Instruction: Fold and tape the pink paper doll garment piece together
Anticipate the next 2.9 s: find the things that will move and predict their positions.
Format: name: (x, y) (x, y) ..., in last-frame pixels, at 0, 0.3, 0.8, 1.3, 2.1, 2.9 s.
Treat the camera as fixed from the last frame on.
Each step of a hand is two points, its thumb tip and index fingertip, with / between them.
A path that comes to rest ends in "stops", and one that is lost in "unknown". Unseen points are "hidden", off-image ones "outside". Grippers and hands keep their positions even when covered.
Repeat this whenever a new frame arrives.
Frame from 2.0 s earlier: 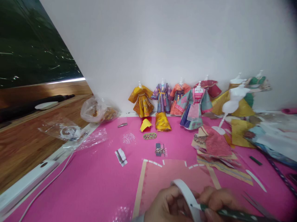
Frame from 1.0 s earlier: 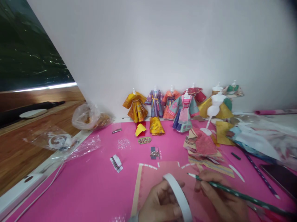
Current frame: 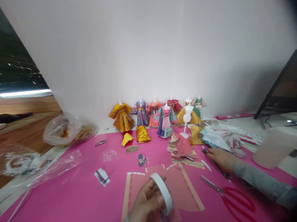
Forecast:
green dotted pencil: (218, 167) (216, 167) (212, 165) stops
left hand: (163, 197)/(164, 179) (162, 200)/(164, 180) (163, 209)/(164, 184) (163, 211)/(165, 186) (168, 210)/(166, 186) (170, 209)/(168, 187)
right hand: (214, 156)/(208, 159) (198, 166)/(194, 167) (170, 202)/(168, 205) (170, 205)/(170, 209) (175, 200)/(178, 209) (174, 201)/(181, 212)

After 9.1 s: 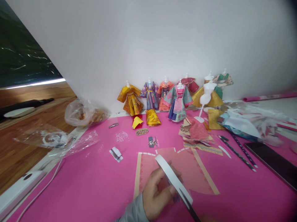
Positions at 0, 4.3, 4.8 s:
left hand: (176, 187)/(179, 176) (175, 183)/(178, 173) (170, 176)/(176, 169)

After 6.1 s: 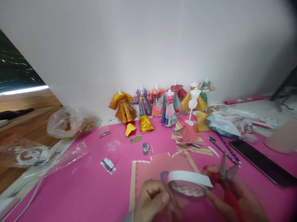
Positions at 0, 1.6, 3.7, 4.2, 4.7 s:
white tape roll: (189, 184) (175, 180) hidden (168, 179) (167, 178)
red-handled scissors: (227, 188) (232, 193) (193, 180) stops
left hand: (169, 193)/(176, 209) (179, 201)/(177, 208) unknown
right hand: (205, 186)/(206, 175) (213, 198)/(214, 182) (181, 180)/(182, 175) (179, 183)/(181, 176) (182, 181)/(181, 176)

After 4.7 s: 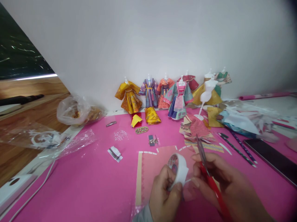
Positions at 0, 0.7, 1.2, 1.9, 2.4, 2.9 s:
red-handled scissors: (209, 178) (219, 172) (215, 181) (210, 192) stops
right hand: (194, 176)/(195, 171) (200, 175)/(203, 167) unknown

